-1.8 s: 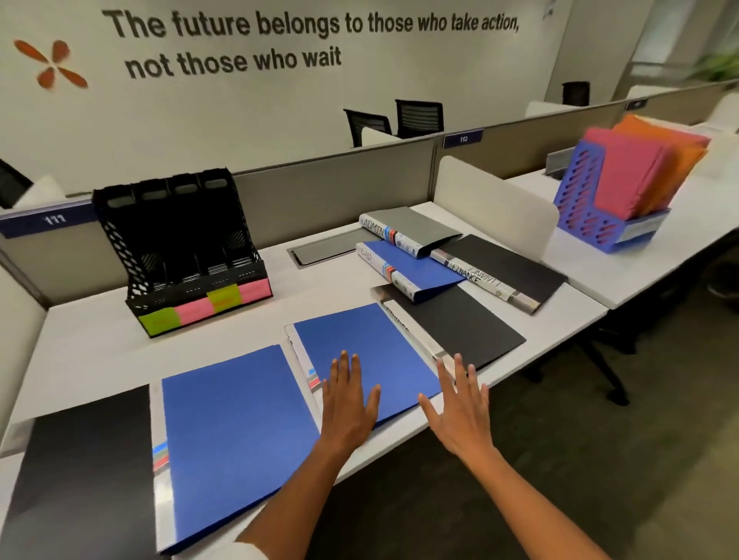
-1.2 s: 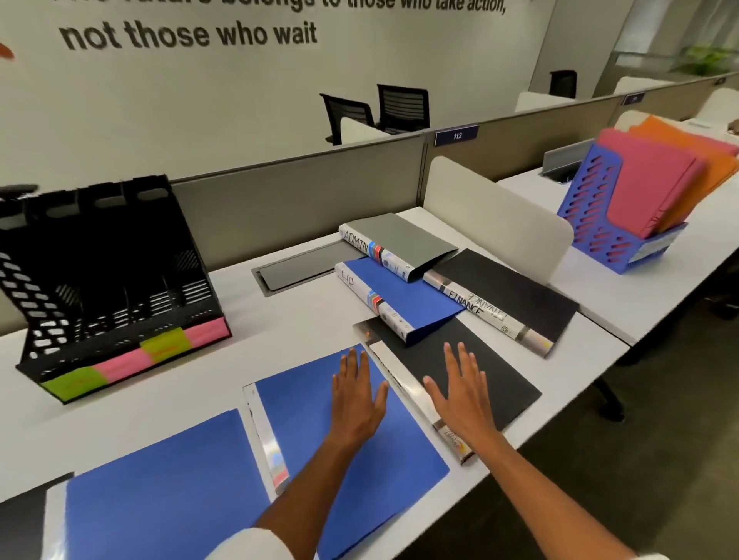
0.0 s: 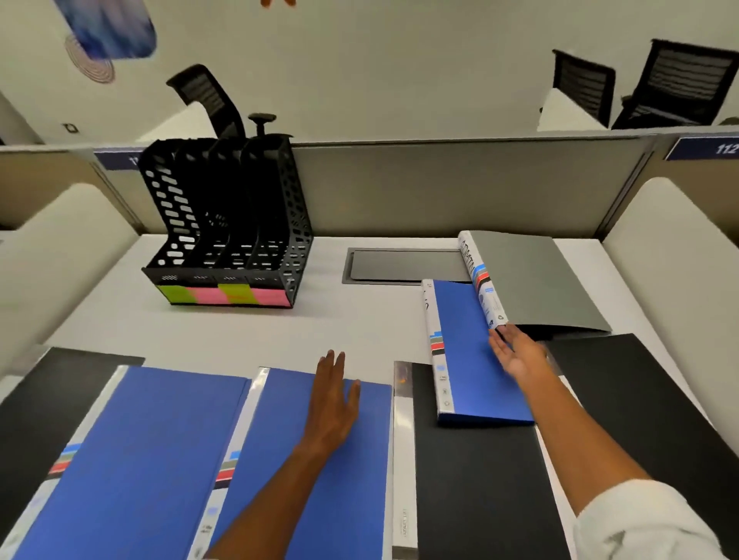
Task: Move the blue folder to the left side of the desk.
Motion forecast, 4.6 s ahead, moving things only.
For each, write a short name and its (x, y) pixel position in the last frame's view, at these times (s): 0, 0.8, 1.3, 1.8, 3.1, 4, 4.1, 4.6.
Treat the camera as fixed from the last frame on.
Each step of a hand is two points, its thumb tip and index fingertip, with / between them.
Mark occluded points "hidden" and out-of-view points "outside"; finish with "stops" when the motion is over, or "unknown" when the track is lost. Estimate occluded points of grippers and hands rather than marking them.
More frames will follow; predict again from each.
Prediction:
gray ADMIN folder: (527, 281) (526, 280) (500, 279) (364, 357) (302, 472) (310, 483) stops
left hand: (357, 382)/(338, 351) (323, 403)/(306, 376) (383, 382)/(371, 359) (325, 403)/(341, 399) (227, 507)/(224, 490) (313, 420)/(308, 391) (326, 417)/(322, 389) (368, 412)/(367, 396)
right hand: (502, 323)/(503, 328) (500, 306)/(496, 308) (495, 326)/(490, 321) (356, 437)/(350, 436) (276, 557)/(303, 520) (456, 431)/(460, 429) (465, 425)/(469, 425) (472, 398)/(473, 399)

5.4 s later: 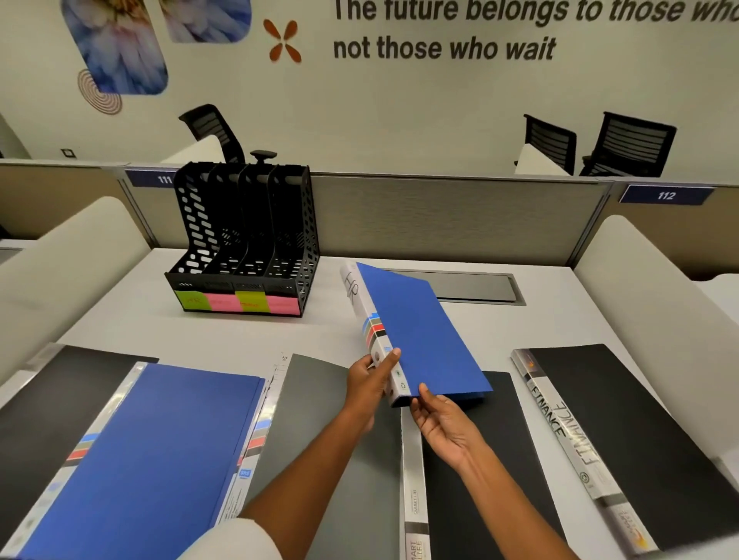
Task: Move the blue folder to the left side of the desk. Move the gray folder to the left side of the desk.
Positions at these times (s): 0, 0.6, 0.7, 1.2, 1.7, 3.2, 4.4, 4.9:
blue HR folder: (416, 331) (370, 328) (364, 329) (315, 325) (245, 367) (231, 429) (204, 401) (204, 401)
left hand: (400, 352)/(393, 354) (334, 357)/(329, 358) (322, 359)/(319, 360) (225, 365)/(230, 362) (101, 416)/(114, 403) (59, 472)/(65, 449) outside/(359, 495) (486, 526)/(475, 457)
right hand: (420, 385)/(417, 378) (431, 365)/(442, 364) (423, 358)/(437, 355) (349, 370)/(368, 361) (241, 433)/(265, 418) (171, 538)/(201, 501) outside/(439, 546) outside/(567, 531)

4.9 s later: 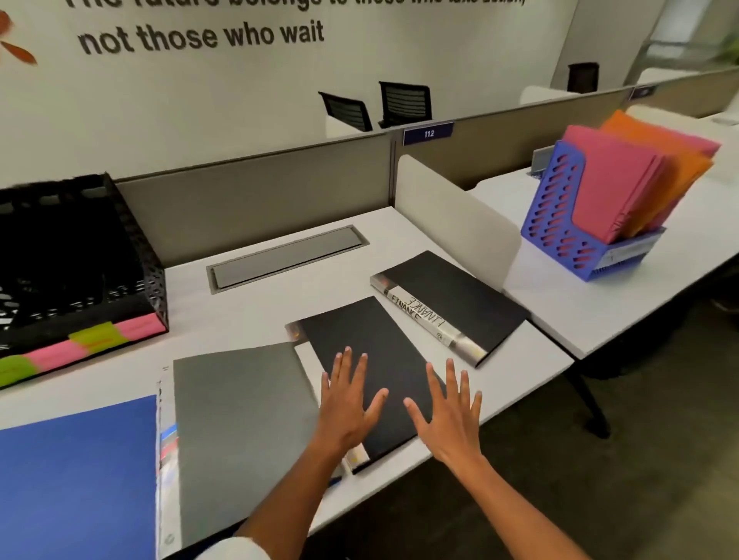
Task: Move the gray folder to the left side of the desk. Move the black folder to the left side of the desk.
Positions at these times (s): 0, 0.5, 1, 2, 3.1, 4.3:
black FINANCE folder: (448, 304) (448, 304) (448, 304) (442, 318) (379, 357) (363, 342)
left hand: (385, 388)/(363, 351) (419, 343)/(400, 315) (453, 322)/(427, 306) (441, 312)/(413, 312) (362, 361)/(357, 356) (263, 502)/(203, 478)
right hand: (409, 401)/(433, 363) (439, 353)/(462, 326) (486, 315)/(500, 295) (500, 303)/(507, 296) (441, 339)/(437, 336) (299, 458)/(294, 394)

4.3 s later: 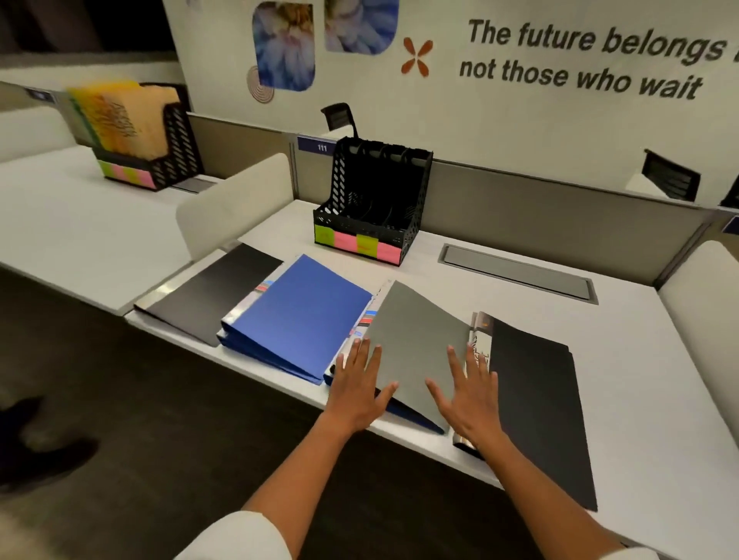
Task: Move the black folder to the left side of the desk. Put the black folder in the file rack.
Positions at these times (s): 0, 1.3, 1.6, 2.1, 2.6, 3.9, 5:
black SPORTS folder: (210, 289) (210, 289) (210, 289) (210, 289) (209, 280) (309, 138) (367, 119)
left hand: (394, 382)/(376, 340) (195, 279)/(179, 266) (190, 275)/(179, 262) (185, 274)/(181, 264) (189, 256)/(179, 259) (292, 177)/(287, 172) (324, 219)/(326, 200)
right hand: (430, 379)/(452, 343) (218, 266)/(240, 245) (203, 273)/(228, 258) (207, 284)/(230, 277) (210, 271)/(233, 270) (292, 143)/(299, 146) (354, 133)/(365, 134)

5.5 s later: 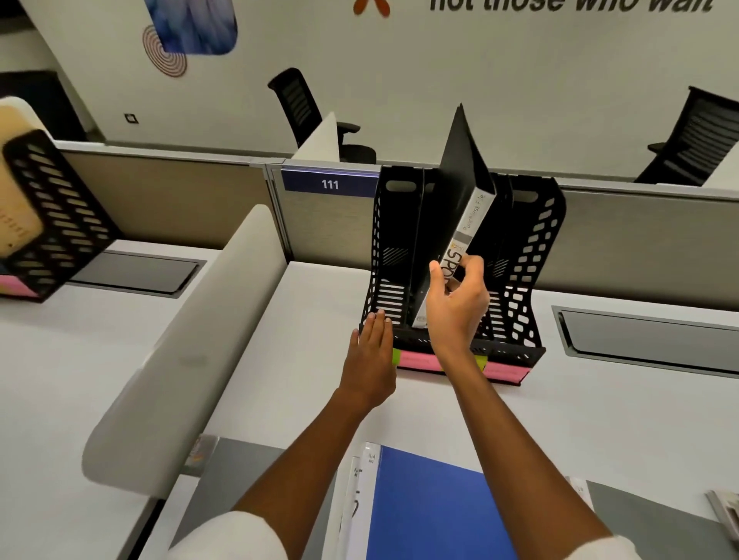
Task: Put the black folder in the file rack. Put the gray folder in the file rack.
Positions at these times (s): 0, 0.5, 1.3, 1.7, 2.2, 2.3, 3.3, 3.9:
black SPORTS folder: (456, 219) (427, 236) (436, 249) stops
gray SPORTS folder: (242, 485) (242, 485) (242, 485) (242, 485) (242, 485) (242, 485) (253, 540) (292, 430)
left hand: (389, 360)/(386, 315) (391, 364)/(384, 319) (319, 450)/(294, 402) (236, 545)/(212, 488) outside outside outside outside/(165, 536)
right hand: (437, 261)/(454, 257) (411, 289)/(430, 273) (382, 385)/(412, 346) (283, 500)/(321, 446) outside outside outside (213, 557)/(268, 493)

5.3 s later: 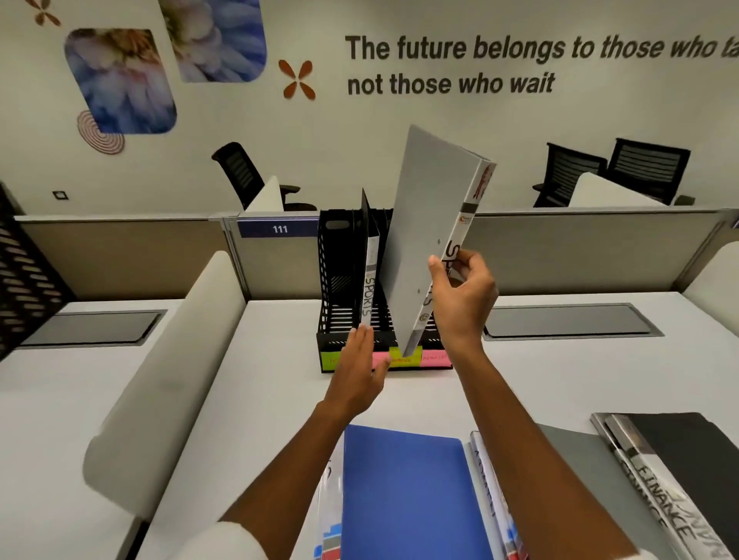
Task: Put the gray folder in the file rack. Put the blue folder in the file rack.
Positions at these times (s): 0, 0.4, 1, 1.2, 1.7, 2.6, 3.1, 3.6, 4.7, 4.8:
blue HR folder: (410, 502) (410, 502) (410, 502) (410, 502) (410, 502) (410, 502) (417, 533) (427, 526) (343, 368) (350, 359)
gray SPORTS folder: (433, 237) (413, 204) (383, 249) (380, 260) (389, 279) (389, 279) (389, 279) (389, 279) hidden hidden
left hand: (388, 355)/(370, 323) (361, 364)/(347, 329) (356, 366)/(344, 331) (356, 367)/(344, 332) (351, 378)/(339, 343) (346, 512)/(324, 473) outside/(329, 522) outside/(340, 520) (316, 524)/(279, 474) (317, 510)/(276, 454)
right hand: (434, 257)/(450, 252) (407, 246)/(421, 241) (378, 281)/(388, 273) (374, 289)/(384, 282) (387, 322)/(395, 308) (406, 489)/(420, 465) outside/(466, 540) outside/(465, 543) (251, 431)/(312, 384) (258, 409)/(315, 373)

